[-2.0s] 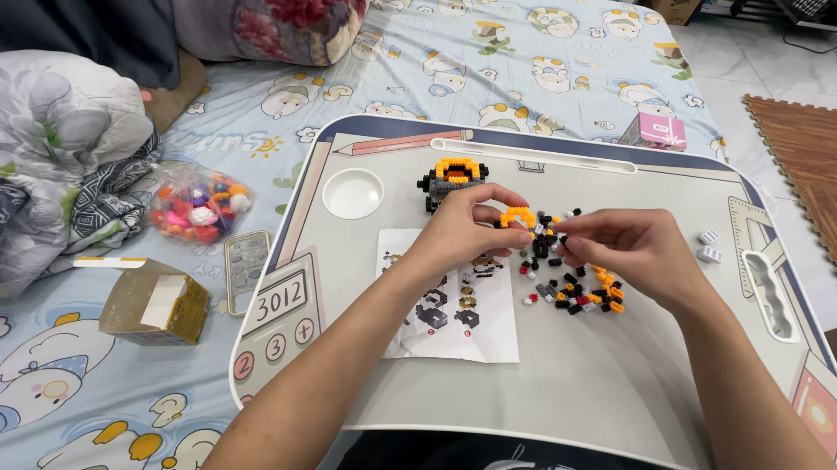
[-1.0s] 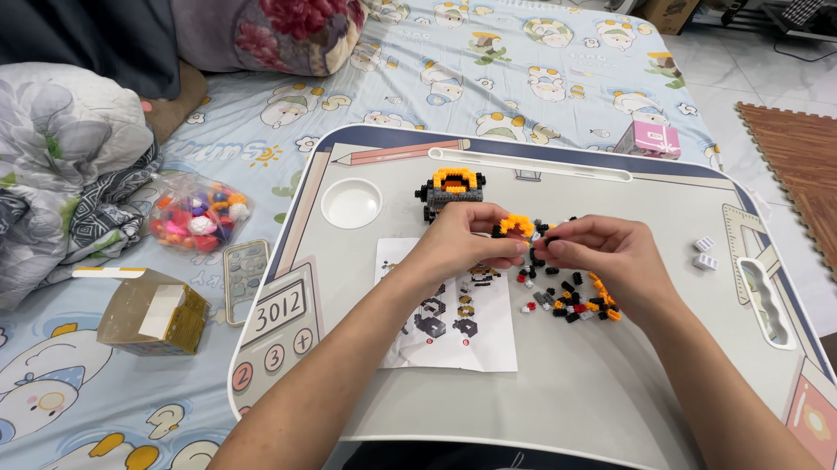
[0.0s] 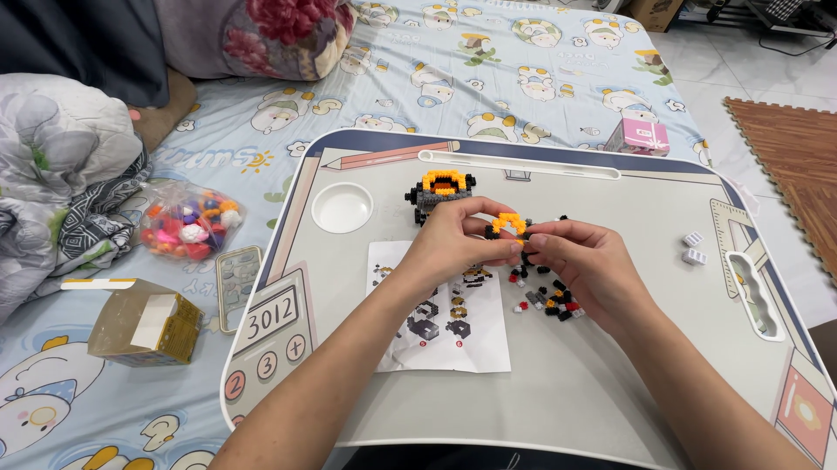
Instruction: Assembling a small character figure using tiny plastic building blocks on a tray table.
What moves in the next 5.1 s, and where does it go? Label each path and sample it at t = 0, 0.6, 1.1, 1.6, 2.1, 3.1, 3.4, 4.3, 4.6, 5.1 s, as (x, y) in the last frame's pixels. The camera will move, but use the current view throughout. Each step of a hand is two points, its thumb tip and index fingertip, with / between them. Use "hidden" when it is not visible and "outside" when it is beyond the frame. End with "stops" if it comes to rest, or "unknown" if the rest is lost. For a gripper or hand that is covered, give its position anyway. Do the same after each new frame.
left hand: (518, 253)/(518, 219) (514, 255)/(517, 217) (514, 255)/(511, 212) (511, 256)/(509, 208) (508, 258)/(510, 208) (514, 265)/(517, 235) (520, 270)/(522, 248) (533, 249)/(531, 241) (535, 250)/(534, 241) (529, 242)/(520, 238)
right hand: (531, 240)/(526, 231) (529, 247)/(528, 240) (525, 249)/(526, 241) (526, 250)/(526, 240) (524, 254)/(524, 242) (533, 244)/(530, 244) (534, 246)/(527, 251) (536, 232)/(534, 237) (536, 236)/(535, 238) (531, 233)/(523, 231)

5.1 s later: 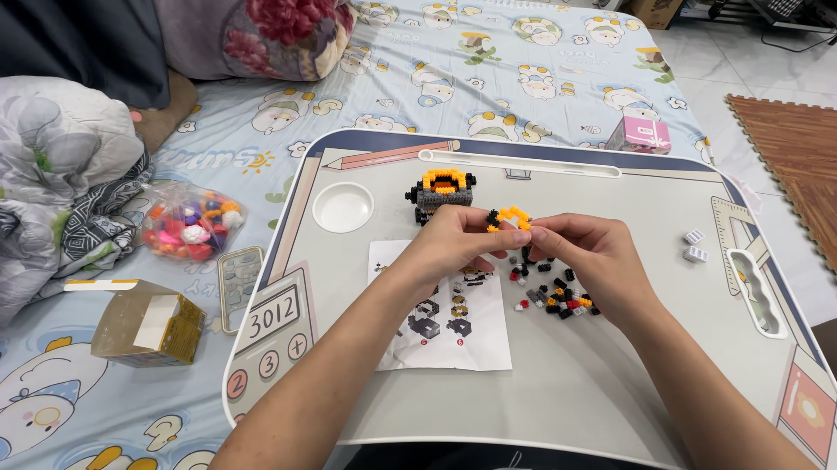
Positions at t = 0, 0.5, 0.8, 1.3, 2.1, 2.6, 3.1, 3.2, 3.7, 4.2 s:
small orange ring-shaped block assembly: (510, 221) (503, 214) (496, 229) (481, 237) (496, 245) (494, 246) (496, 245) (502, 243) (510, 235) (509, 231)
tiny black block: hidden hidden hidden hidden (528, 289) (537, 251) (538, 243) (537, 243) (531, 237) (528, 234)
left hand: (530, 240)/(521, 237) (526, 226)/(515, 231) (529, 233)/(522, 227) (511, 233)/(508, 226) (513, 244)/(515, 233) (514, 256)/(516, 233) (516, 257)/(514, 237) (520, 258)/(522, 234) stops
right hand: (532, 231)/(524, 230) (523, 248)/(523, 227) (524, 250)/(524, 235) (555, 261)/(543, 262) (539, 297)/(525, 292) (548, 273)/(535, 249) (550, 245)/(539, 237) (544, 250)/(537, 236) (535, 236)/(527, 235) (533, 232)/(525, 236)

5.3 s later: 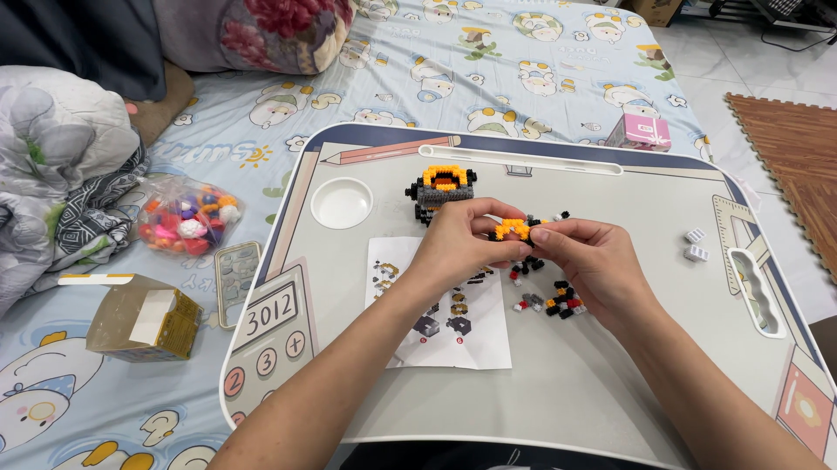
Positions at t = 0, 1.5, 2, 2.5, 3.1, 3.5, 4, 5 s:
tiny black block: (530, 232) (535, 233) (533, 232) (532, 232) (532, 227) (557, 213) (550, 222) (537, 227)
left hand: (525, 255)/(523, 221) (525, 248)/(530, 217) (524, 242)/(530, 216) (523, 238)/(527, 215) (531, 245)/(529, 214) (530, 250)/(531, 216) (527, 248)/(524, 221) (535, 251)/(530, 220)
right hand: (534, 235)/(531, 232) (536, 233)/(535, 229) (540, 232)/(535, 231) (536, 229)/(531, 232) (533, 230)/(532, 230) (560, 217)/(555, 212) (557, 225)/(550, 216) (545, 225)/(534, 229)

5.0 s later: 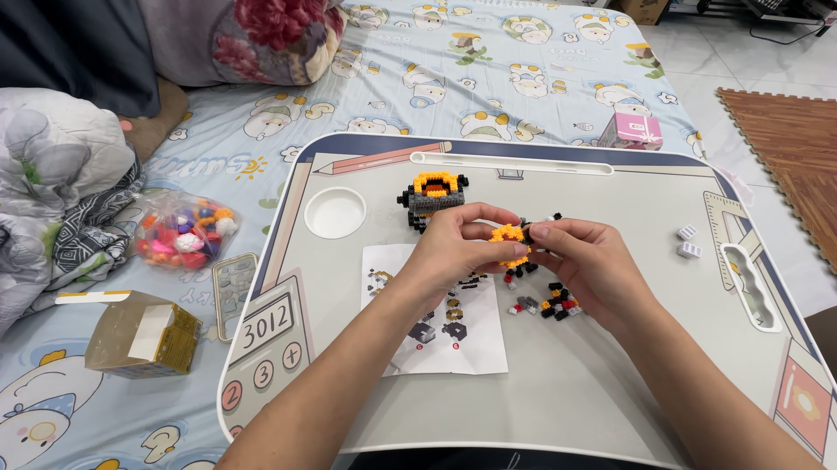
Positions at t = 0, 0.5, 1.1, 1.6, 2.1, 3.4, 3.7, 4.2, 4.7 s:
small orange ring-shaped block assembly: (509, 244) (510, 245) (509, 245) (510, 247) (514, 254) (526, 257) stops
right hand: (534, 228)/(524, 232) (534, 230)/(527, 233) (530, 231)/(523, 231) (527, 232)/(524, 229) (527, 235)/(526, 228) (538, 239)/(531, 234) stops

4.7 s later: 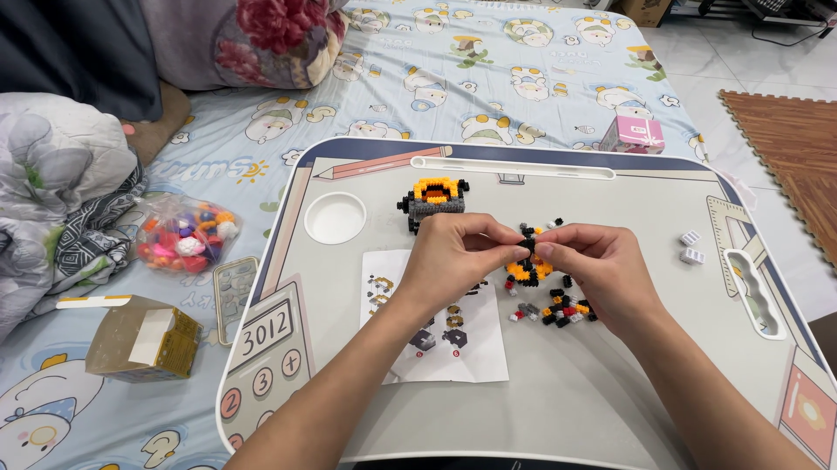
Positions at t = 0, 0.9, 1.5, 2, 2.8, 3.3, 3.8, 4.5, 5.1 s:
small orange ring-shaped block assembly: (528, 266) (526, 271) (525, 272) (523, 272) (523, 290) (526, 258) (512, 264) (506, 260) (499, 244)
tiny black block: (530, 244) (526, 249) (524, 251) (521, 254) (518, 270) (527, 236) hidden hidden hidden
left hand: (521, 256)/(521, 239) (514, 257)/(522, 247) (504, 250)/(515, 254) (504, 258)/(514, 253) (515, 288)/(513, 272) (527, 263)/(521, 254) (513, 269)/(508, 258) (513, 267)/(509, 249) (521, 268)/(517, 255)
right hand: (537, 250)/(532, 243) (534, 254)/(531, 248) (530, 260)/(529, 251) (532, 265)/(530, 253) (531, 279)/(525, 271) (538, 241)/(530, 237) (524, 251)/(516, 250) (519, 256)/(514, 252) (525, 240)/(511, 239)

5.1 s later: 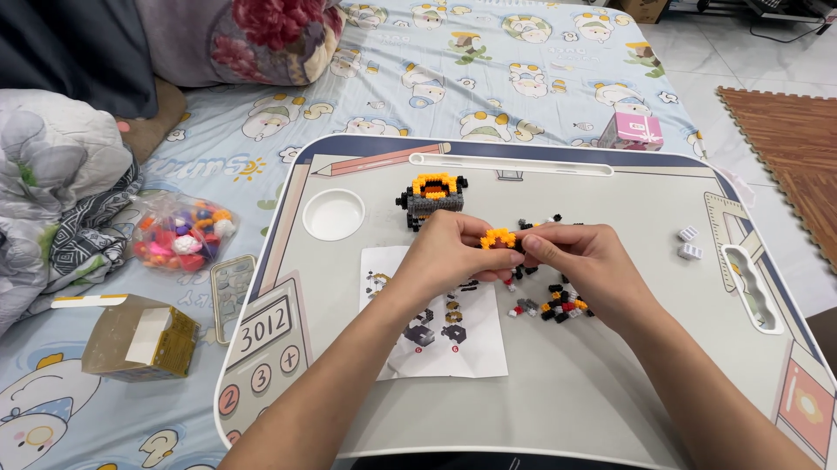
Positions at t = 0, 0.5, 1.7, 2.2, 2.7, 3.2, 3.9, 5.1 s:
small orange ring-shaped block assembly: (498, 242) (501, 248) (520, 244) (539, 245) (543, 247) (600, 211) (578, 248) (554, 284)
left hand: (521, 265)/(516, 252) (522, 268)/(518, 254) (542, 253)/(540, 248) (548, 249)/(547, 240) (545, 240)/(546, 238) (542, 248)/(546, 237) (557, 271)/(550, 264) (553, 239)/(553, 228)
right hand: (525, 237)/(510, 236) (519, 242)/(511, 240) (543, 267)/(537, 253) (562, 253)/(560, 239) (564, 259)/(558, 247) (621, 208)/(616, 192) (590, 235)/(577, 230) (560, 267)/(561, 271)

